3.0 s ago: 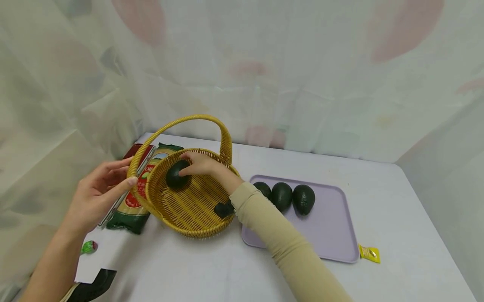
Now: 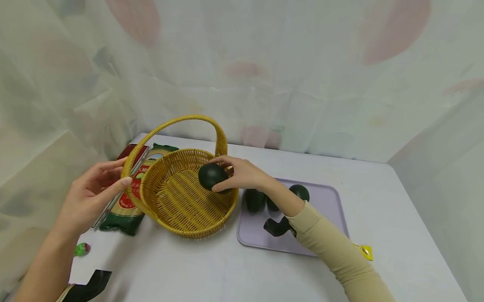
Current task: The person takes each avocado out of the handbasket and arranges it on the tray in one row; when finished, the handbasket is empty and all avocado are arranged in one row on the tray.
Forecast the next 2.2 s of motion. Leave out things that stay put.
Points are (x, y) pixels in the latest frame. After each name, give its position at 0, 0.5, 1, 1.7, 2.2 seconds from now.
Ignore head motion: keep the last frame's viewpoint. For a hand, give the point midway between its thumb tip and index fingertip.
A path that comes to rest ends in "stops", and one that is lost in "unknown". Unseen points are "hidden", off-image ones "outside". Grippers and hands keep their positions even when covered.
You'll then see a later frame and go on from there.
dark green avocado: (213, 176) (247, 180) (281, 194) (318, 203) (322, 203)
right hand: (204, 176) (241, 178) (279, 188) (315, 198) (319, 197)

